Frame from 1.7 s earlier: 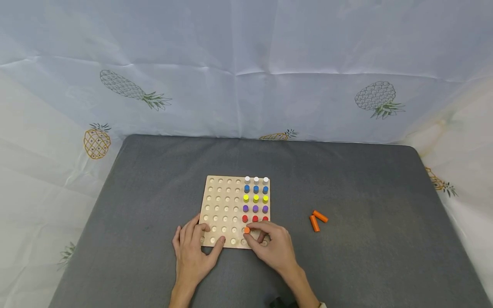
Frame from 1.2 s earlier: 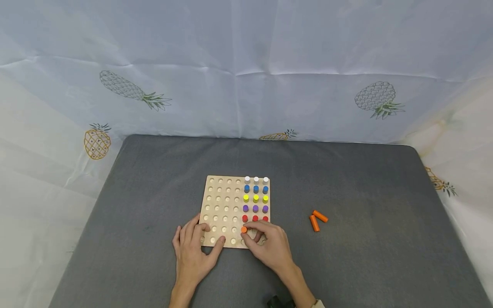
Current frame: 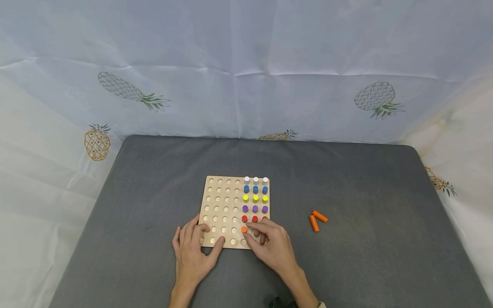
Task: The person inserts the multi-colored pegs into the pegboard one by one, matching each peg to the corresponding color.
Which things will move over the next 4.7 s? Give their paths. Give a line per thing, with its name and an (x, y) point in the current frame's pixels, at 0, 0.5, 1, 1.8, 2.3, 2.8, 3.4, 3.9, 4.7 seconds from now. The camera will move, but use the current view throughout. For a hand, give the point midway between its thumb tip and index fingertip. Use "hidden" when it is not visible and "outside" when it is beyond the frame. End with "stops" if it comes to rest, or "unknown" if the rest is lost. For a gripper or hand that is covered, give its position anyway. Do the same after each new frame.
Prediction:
orange peg: (314, 223) (314, 223) (314, 223) (314, 223) (315, 223) (315, 224) (310, 221) (298, 219) (278, 225)
right hand: (245, 235) (260, 231) (281, 226) (308, 223) (312, 223) (313, 224) (307, 223) (295, 224) (277, 231)

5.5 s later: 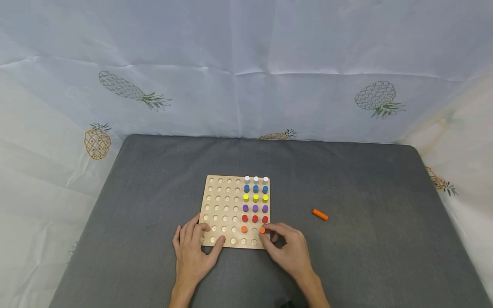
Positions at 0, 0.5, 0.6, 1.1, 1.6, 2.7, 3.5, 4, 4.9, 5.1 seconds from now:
right hand: (261, 236) (254, 236) (253, 236) (254, 236) (254, 236) (273, 231) (305, 220) (317, 218) stops

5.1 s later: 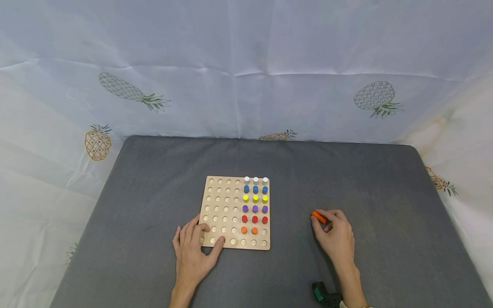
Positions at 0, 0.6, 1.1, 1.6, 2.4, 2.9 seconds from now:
orange peg: (319, 217) (313, 213) (303, 215) (291, 218) (272, 226) (265, 230)
right hand: (316, 217) (311, 217) (301, 220) (289, 223) (271, 231) (264, 236)

